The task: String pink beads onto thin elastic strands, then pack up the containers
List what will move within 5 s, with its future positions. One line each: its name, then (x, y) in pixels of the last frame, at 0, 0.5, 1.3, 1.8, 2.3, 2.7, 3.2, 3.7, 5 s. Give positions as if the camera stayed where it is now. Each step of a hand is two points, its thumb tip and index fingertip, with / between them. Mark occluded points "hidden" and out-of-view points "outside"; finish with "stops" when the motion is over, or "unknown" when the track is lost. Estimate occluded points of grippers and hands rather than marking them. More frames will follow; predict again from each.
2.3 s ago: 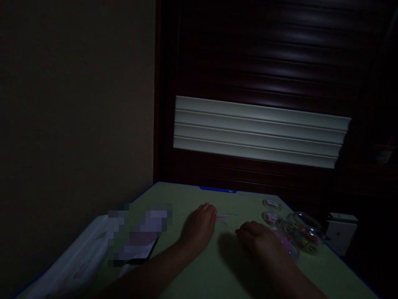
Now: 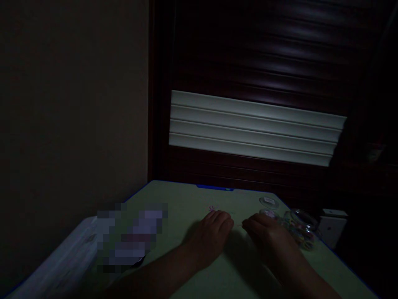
thin pink elastic strand: (239, 224) (267, 217) hidden hidden hidden hidden hidden hidden hidden
left hand: (228, 226)/(233, 228) (229, 226)/(233, 227) (228, 225)/(231, 227) (226, 222)/(231, 222) (213, 212)/(215, 217) (206, 219)/(211, 220) (207, 221)/(211, 222) (207, 221)/(212, 220) (222, 226)/(225, 225)
right hand: (254, 228)/(243, 230) (272, 216)/(265, 221) (296, 233)/(289, 238) (262, 227)/(255, 234) (243, 245)/(244, 255) (244, 244)/(243, 255) (244, 246)/(244, 257) (245, 245)/(244, 256) (247, 233)/(242, 238)

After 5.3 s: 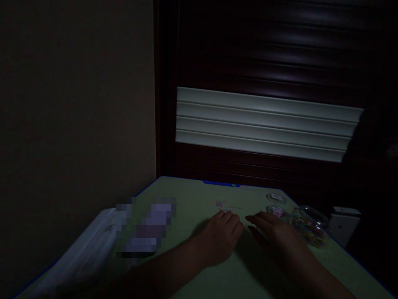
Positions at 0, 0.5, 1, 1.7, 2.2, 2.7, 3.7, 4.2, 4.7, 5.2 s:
thin pink elastic strand: (246, 226) (248, 227) (248, 228) (281, 216) hidden hidden hidden hidden hidden hidden
left hand: (236, 234)/(239, 232) (235, 233)/(238, 232) (237, 234)/(238, 235) (236, 233)/(238, 233) (235, 232)/(238, 232) (234, 232)/(237, 232) (229, 225)/(231, 227) (221, 215)/(224, 217) (225, 217)/(228, 220) (226, 220)/(228, 221)
right hand: (256, 228)/(244, 223) (256, 229)/(246, 230) (259, 228)/(257, 238) (286, 216)/(280, 219) (301, 232)/(299, 242) (293, 224)/(289, 229) (251, 234)/(248, 244) (248, 238)/(244, 248) stops

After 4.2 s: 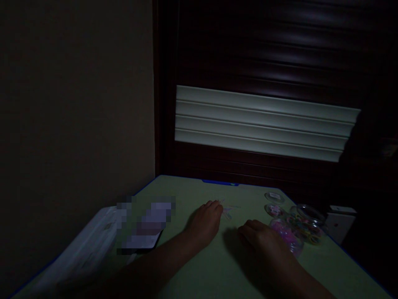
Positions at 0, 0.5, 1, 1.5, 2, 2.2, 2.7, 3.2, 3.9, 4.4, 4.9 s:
left hand: (219, 213)/(222, 216) (224, 216)/(227, 219) (225, 218)/(226, 219) (227, 220)/(226, 222) (228, 222)/(226, 224) (226, 221)/(226, 224) (224, 220)/(226, 222) (228, 218)/(228, 222) (237, 226)/(237, 226) stops
right hand: (246, 236)/(242, 246) (247, 236)/(242, 243) (247, 235)/(244, 244) (247, 234)/(244, 242) (249, 235)/(245, 243) (249, 233)/(245, 243) (249, 231)/(245, 239) (251, 227)/(245, 234) (252, 228)/(244, 220) (251, 227)/(245, 228) (254, 224)/(251, 233)

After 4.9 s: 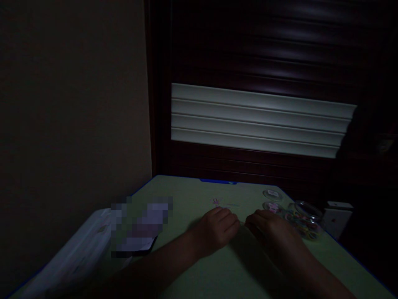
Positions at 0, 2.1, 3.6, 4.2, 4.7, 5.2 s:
left hand: (237, 226)/(237, 227) (236, 226)/(235, 227) (216, 205)/(219, 206) (218, 209)/(218, 213) stops

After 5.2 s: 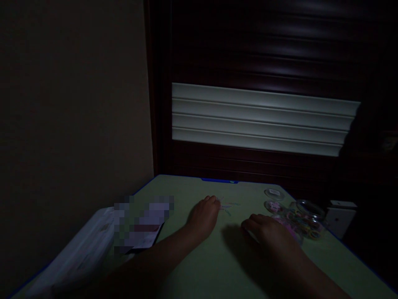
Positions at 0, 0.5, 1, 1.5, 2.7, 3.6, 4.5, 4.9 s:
thin pink elastic strand: hidden hidden (238, 211) (246, 217) (287, 215) hidden hidden hidden
left hand: (218, 207)/(219, 211) (224, 208)/(226, 213) (231, 212)/(235, 218) (235, 220)/(239, 226) (238, 222)/(241, 231) (237, 222)/(240, 230) (224, 211)/(226, 215) (225, 210)/(226, 215)
right hand: (247, 229)/(244, 237) (250, 225)/(245, 230) (258, 213)/(247, 204) (259, 218)/(245, 213) (294, 214)/(290, 221) (275, 211)/(268, 212) (252, 221)/(247, 229) (253, 222)/(247, 227)

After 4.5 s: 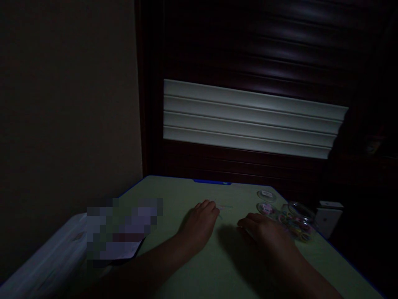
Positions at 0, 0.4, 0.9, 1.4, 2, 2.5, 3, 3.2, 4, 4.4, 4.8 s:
thin pink elastic strand: hidden hidden hidden hidden hidden (235, 218) (237, 221) (237, 222) (271, 213) hidden hidden
left hand: (216, 215)/(218, 218) (217, 213)/(218, 218) (217, 215)/(218, 219) (215, 214)/(219, 219) (220, 214)/(227, 214) (226, 220)/(230, 220) (228, 223)/(231, 225) (228, 223)/(232, 225) (227, 222)/(230, 223) stops
right hand: (244, 226)/(239, 233) (245, 226)/(240, 232) (245, 225)/(242, 234) (246, 226)/(242, 234) (248, 221)/(241, 222) (244, 225)/(237, 218) (245, 223)/(242, 230) (245, 224)/(242, 232) (277, 212)/(273, 219) (283, 218)/(285, 231) (282, 217)/(285, 231)

